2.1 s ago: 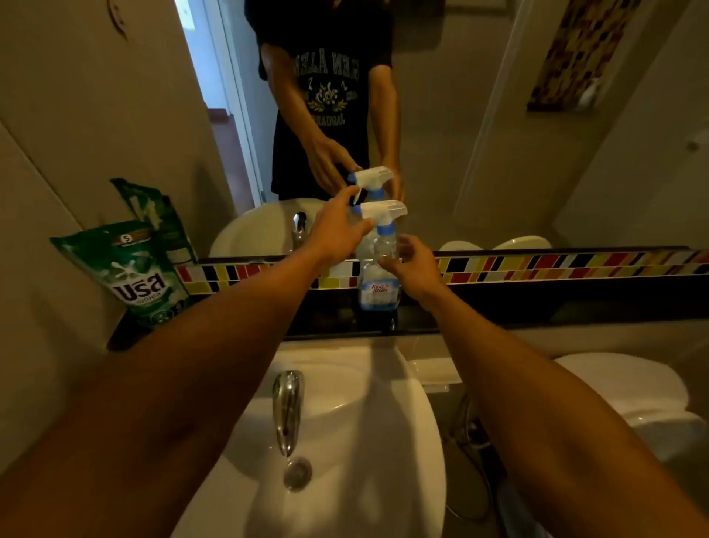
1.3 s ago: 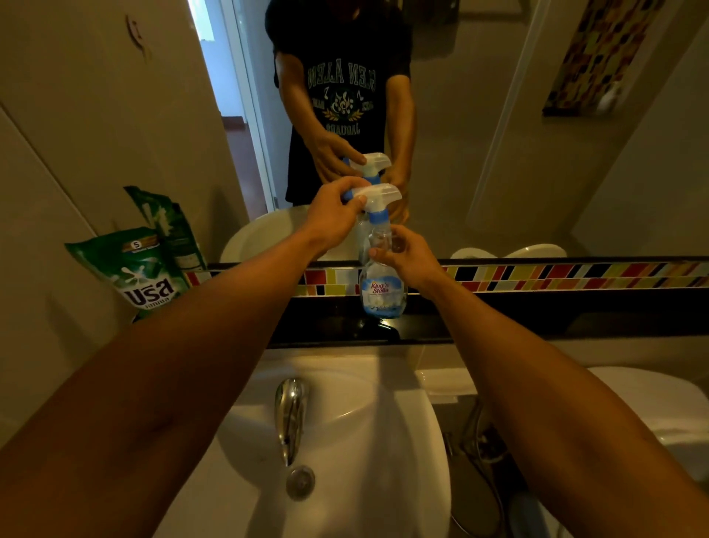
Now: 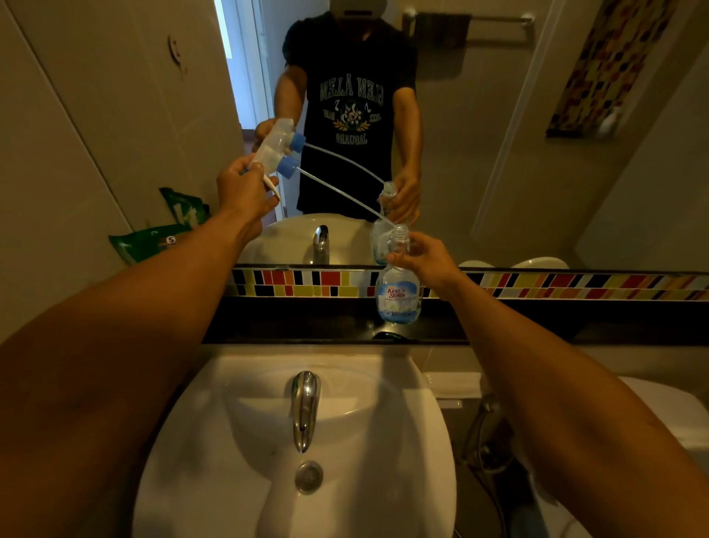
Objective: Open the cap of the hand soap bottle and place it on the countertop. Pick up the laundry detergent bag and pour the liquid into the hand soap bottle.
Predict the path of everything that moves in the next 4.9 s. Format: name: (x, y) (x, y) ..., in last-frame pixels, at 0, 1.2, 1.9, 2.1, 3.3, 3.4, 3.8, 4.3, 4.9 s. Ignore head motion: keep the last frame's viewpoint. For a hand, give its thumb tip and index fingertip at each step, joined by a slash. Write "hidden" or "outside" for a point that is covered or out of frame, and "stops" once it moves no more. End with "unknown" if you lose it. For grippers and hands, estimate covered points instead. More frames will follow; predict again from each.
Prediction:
clear spray bottle with blue label: (398, 283) (365, 259) (344, 272) (340, 272) (323, 290) stops
white and blue spray pump head with tube: (271, 162) (273, 303) (286, 315) (286, 310) hidden hidden hidden (288, 313) (288, 313)
left hand: (262, 166)/(267, 163) (274, 314)/(270, 312) (275, 319)/(264, 316) (298, 310)/(286, 296) (314, 309)/(306, 284) (313, 315)/(308, 291) (312, 309)/(308, 287) (283, 313)/(281, 299) (164, 313)/(152, 287)
right hand: (392, 258)/(393, 242) (368, 229)/(370, 209) (342, 247)/(342, 234) (338, 248)/(339, 234) (319, 268)/(317, 255) (320, 277)/(318, 264) (325, 282)/(323, 262) (333, 291)/(339, 281) (242, 304)/(249, 278)

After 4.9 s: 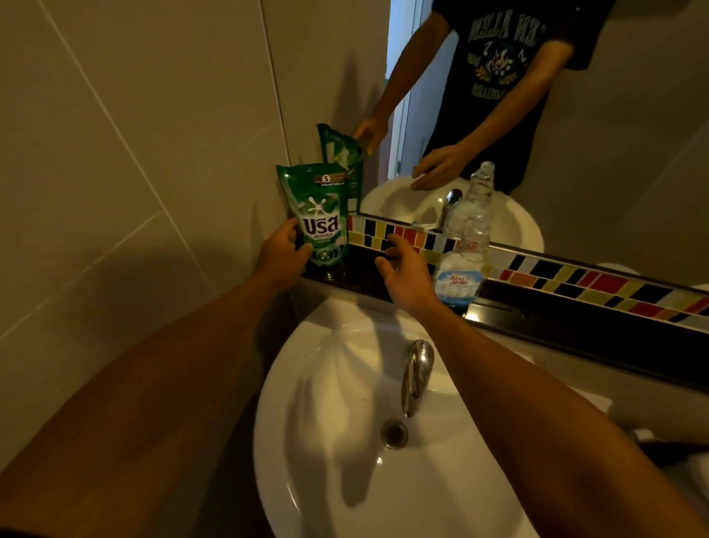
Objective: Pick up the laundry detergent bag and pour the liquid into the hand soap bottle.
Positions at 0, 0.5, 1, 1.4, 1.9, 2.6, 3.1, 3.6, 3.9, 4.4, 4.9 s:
green laundry detergent pouch: (318, 214) (318, 214) (322, 211) (349, 203) (398, 223) (412, 242) (416, 233) (415, 226) (416, 224) (415, 222) (416, 217)
left hand: (311, 249)/(303, 222) (291, 219)/(290, 204) (299, 215)/(301, 207) (322, 192)/(327, 190) (368, 200)/(373, 202) (389, 210)/(396, 198) (398, 194)/(413, 169) (402, 187)/(416, 161) (406, 186)/(419, 160) (408, 183)/(423, 159) (412, 177)/(427, 151)
right hand: (381, 258)/(391, 232) (351, 221)/(347, 209) (346, 217)/(342, 218) (381, 215)/(377, 216) (375, 264)/(414, 232) (388, 282)/(435, 245) (382, 264)/(441, 235) (382, 254)/(439, 229) (382, 251)/(437, 232) (380, 250)/(432, 230) (380, 245)/(430, 225)

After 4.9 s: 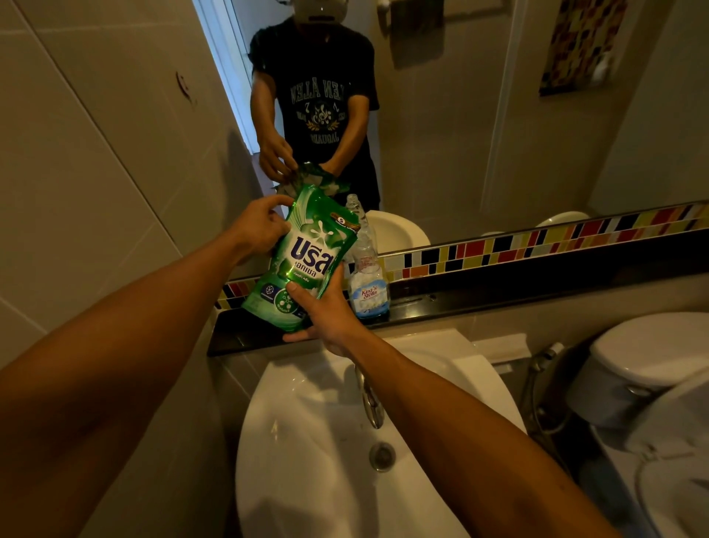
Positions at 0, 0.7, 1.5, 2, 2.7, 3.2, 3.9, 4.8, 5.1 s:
green laundry detergent pouch: (307, 256) (306, 255) (303, 251) (301, 250) (300, 248) (297, 245) stops
left hand: (290, 227)/(294, 204) (288, 225)/(294, 202) (287, 220)/(293, 198) (288, 218)/(294, 196) (288, 214)/(294, 192) (287, 211)/(293, 188) (283, 209)/(294, 185) (285, 206)/(296, 183) (287, 203)/(297, 181)
right hand: (286, 290)/(322, 258) (284, 287)/(320, 259) (283, 283)/(312, 256) (283, 281)/(312, 254) (281, 279)/(313, 252) (278, 276)/(314, 248) (276, 275)/(311, 246) stops

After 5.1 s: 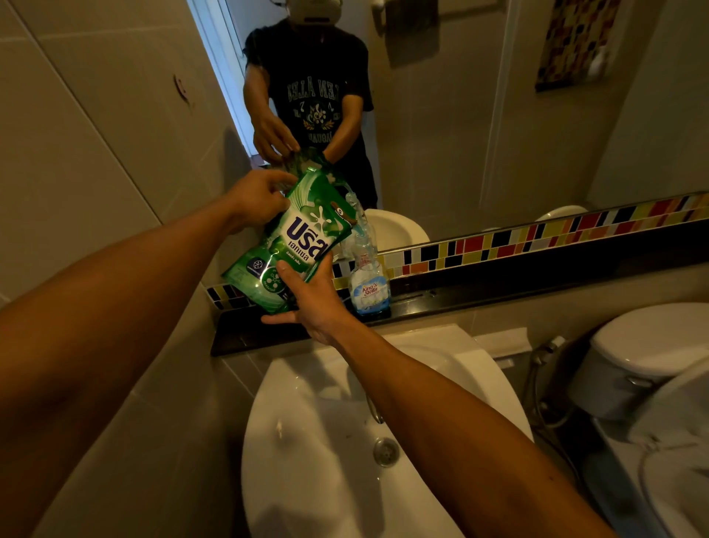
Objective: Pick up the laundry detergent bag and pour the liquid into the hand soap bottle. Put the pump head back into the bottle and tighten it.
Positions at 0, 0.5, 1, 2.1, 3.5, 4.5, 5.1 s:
green laundry detergent pouch: (296, 238) (295, 239) (305, 249) (302, 286) (218, 282) stops
left hand: (287, 202)/(296, 180) (288, 201)/(297, 179) (290, 216)/(294, 192) (277, 285)/(277, 278) (198, 300)/(198, 291) (318, 313)/(301, 300) (335, 309)/(315, 298)
right hand: (278, 270)/(310, 241) (279, 268)/(309, 241) (285, 281)/(316, 253) (328, 290)/(332, 277) (255, 288)/(249, 284) (372, 293)/(380, 282) (361, 266)/(365, 241)

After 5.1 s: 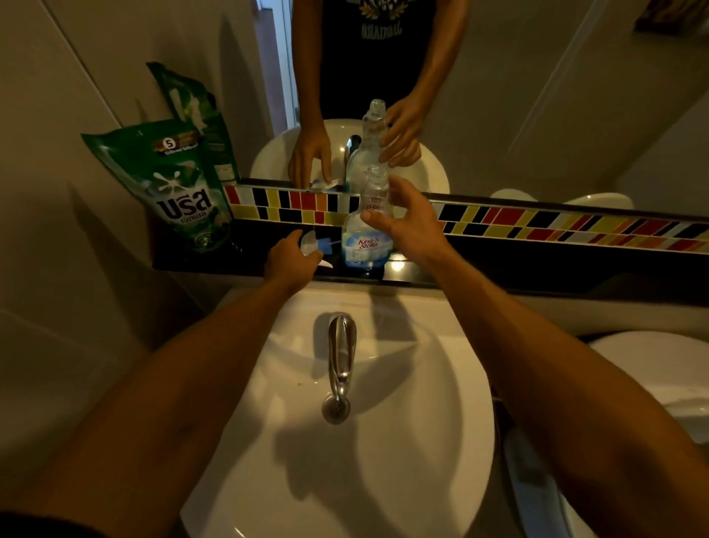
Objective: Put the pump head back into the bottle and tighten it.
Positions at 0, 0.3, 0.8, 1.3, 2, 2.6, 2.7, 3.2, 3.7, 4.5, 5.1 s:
clear spray bottle with blue label: (368, 228) (368, 228) (390, 232) (448, 260) (445, 295) (413, 274) (413, 271) (407, 265) (410, 261) (413, 253) (407, 254)
white and blue spray pump head with tube: (314, 246) (314, 245) (298, 219) (263, 137) (255, 93) (379, 125) (394, 135) (397, 145) (404, 131) (415, 121) (405, 128)
left hand: (319, 253)/(297, 231) (318, 251)/(303, 232) (304, 226)/(296, 214) (273, 144)/(255, 120) (267, 106)/(246, 59) (376, 156)/(374, 99) (382, 166)/(387, 108) (406, 176)/(396, 120) (418, 165)/(405, 105) (419, 157)/(417, 94) (415, 157)/(404, 103)
right hand: (366, 214)/(381, 179) (367, 215)/(373, 191) (390, 216)/(396, 191) (438, 237)/(444, 209) (425, 274)/(431, 247) (397, 248)/(404, 215) (397, 244)/(405, 209) (387, 235)/(395, 201) (392, 223)/(400, 192) (400, 214)/(407, 178) (386, 218)/(395, 185)

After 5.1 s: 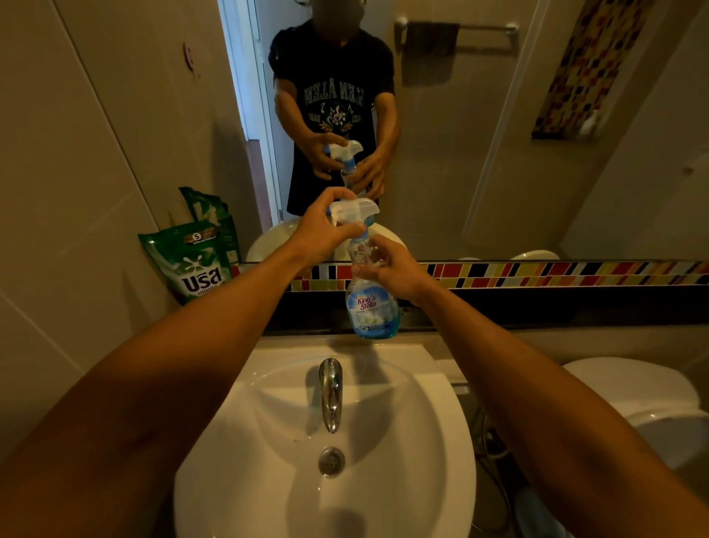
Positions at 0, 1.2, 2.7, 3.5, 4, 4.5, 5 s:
clear spray bottle with blue label: (371, 296) (363, 293) (361, 293) (356, 298) (359, 303) (384, 288) (407, 281)
white and blue spray pump head with tube: (354, 212) (348, 209) (346, 206) (343, 212) (351, 218) (383, 225) (407, 228)
left hand: (363, 228)/(352, 199) (357, 228)/(345, 198) (359, 223)/(345, 194) (354, 230)/(342, 202) (361, 235)/(353, 207) (357, 271)/(349, 255) (395, 299)/(398, 283)
right hand: (351, 268)/(355, 248) (348, 264)/(352, 242) (348, 264)/(348, 246) (343, 267)/(343, 253) (353, 275)/(349, 258) (378, 270)/(379, 250) (402, 265)/(402, 244)

